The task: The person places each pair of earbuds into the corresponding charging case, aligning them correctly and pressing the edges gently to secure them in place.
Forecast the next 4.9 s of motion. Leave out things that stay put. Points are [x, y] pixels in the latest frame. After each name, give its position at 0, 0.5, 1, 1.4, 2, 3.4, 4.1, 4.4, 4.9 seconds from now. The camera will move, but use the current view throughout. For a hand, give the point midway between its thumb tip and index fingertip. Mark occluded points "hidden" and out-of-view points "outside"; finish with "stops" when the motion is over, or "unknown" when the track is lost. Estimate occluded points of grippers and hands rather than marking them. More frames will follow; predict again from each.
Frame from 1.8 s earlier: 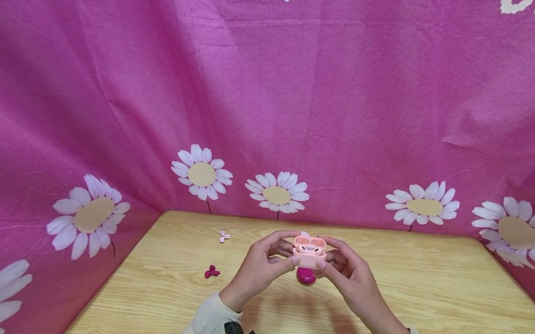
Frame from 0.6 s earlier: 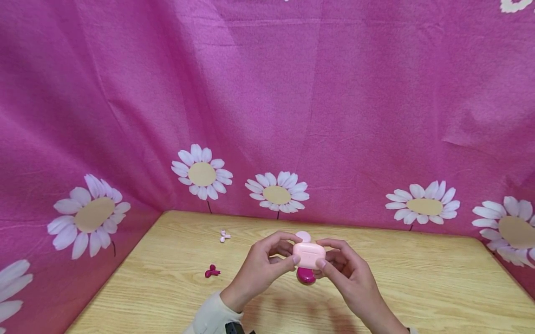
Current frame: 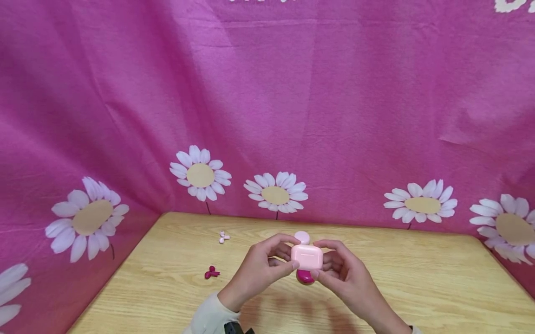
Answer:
light pink rectangular earbud case: [307, 257] [306, 271] [306, 291] [305, 306] [306, 314] stops
left hand: [302, 250] [301, 266] [301, 285] [300, 301] [301, 309] [302, 310] [300, 289] [297, 274] [298, 261]
right hand: [314, 254] [313, 268] [314, 288] [313, 305] [313, 312] [313, 313] [318, 295] [319, 283] [318, 268]

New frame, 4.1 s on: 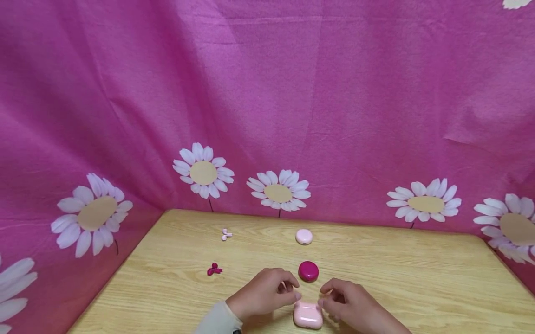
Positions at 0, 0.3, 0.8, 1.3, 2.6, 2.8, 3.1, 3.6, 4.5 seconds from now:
magenta round earbud case: [308, 271] [308, 271] [308, 271] [307, 271] [306, 236] [306, 227] [307, 214] [310, 208] [312, 212]
left hand: [302, 287] [300, 272] [300, 259] [303, 258] [302, 230] [302, 221] [302, 209] [303, 204] [307, 212]
right hand: [320, 293] [321, 281] [320, 266] [317, 264] [313, 230] [313, 221] [314, 211] [319, 206] [320, 212]

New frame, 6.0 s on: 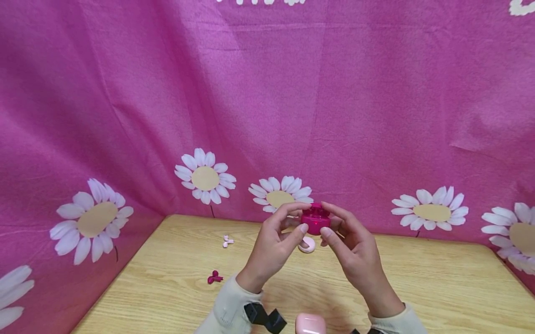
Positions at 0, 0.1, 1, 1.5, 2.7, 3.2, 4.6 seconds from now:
magenta earbud: [212, 279] [212, 279] [212, 279] [212, 279] [212, 279] [214, 279] [219, 263]
left hand: [310, 215] [310, 214] [310, 213] [310, 216] [221, 259] [216, 274] [221, 260]

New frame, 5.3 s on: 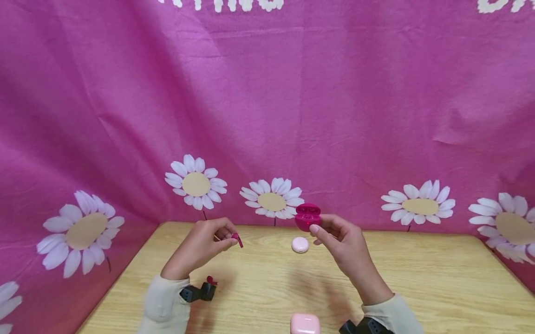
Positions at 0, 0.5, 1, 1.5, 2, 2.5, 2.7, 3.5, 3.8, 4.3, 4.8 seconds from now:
magenta round earbud case: [308, 218] [305, 219] [300, 223] [291, 228] [287, 231] [288, 231] [287, 231] [288, 230] [290, 230] [292, 228] [293, 227]
magenta earbud: [237, 238] [250, 222] [261, 220] [266, 219] [275, 224] [278, 225] [279, 226] [280, 229] [282, 229] [285, 226] [286, 225]
left hand: [242, 237] [255, 220] [264, 218] [272, 217] [280, 221] [282, 222] [283, 223] [281, 224] [279, 223] [261, 221] [242, 229]
right hand: [312, 222] [310, 224] [305, 227] [296, 233] [293, 236] [293, 235] [293, 235] [294, 234] [294, 234] [297, 232] [298, 231]

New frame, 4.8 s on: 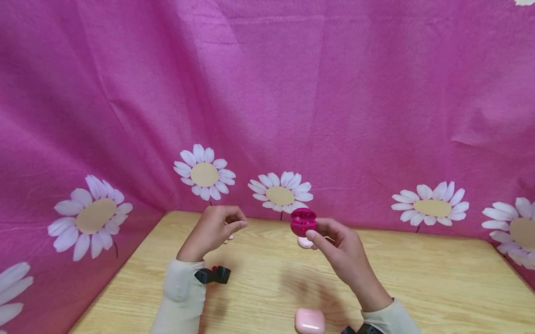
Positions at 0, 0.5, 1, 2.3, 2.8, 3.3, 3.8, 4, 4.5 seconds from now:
magenta earbud: [215, 269] [215, 269] [215, 269] [220, 271] [228, 255] [234, 237] [233, 219] hidden hidden
left hand: [250, 223] [234, 236] [225, 254] [225, 262] [231, 250] [238, 232] [240, 211] [242, 207] [253, 206]

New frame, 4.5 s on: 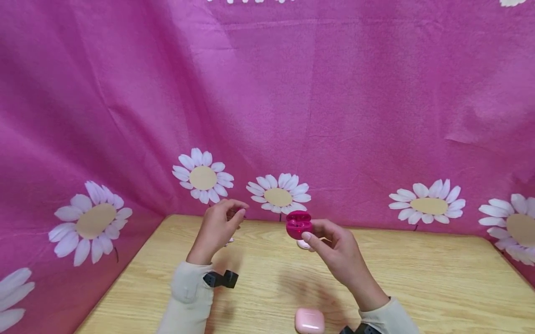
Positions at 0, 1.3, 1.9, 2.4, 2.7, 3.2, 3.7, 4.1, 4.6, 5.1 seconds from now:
magenta round earbud case: [298, 225] [299, 226] [296, 228] [299, 229] [300, 229] [300, 230] [300, 230] [300, 228] [304, 222] [309, 219]
magenta earbud: [293, 224] [293, 224] [291, 227] hidden hidden hidden hidden hidden hidden [304, 217]
magenta earbud: hidden [280, 206] [289, 213] [296, 218] [299, 221] [300, 222] [301, 225] [303, 225] [308, 220] [314, 217]
left hand: [251, 208] [282, 203] [291, 210] [297, 215] [300, 218] [300, 218] [301, 218] [300, 217] [300, 213] [302, 212]
right hand: [304, 229] [304, 229] [301, 231] [303, 231] [302, 231] [302, 231] [302, 231] [303, 230] [308, 226] [313, 221]

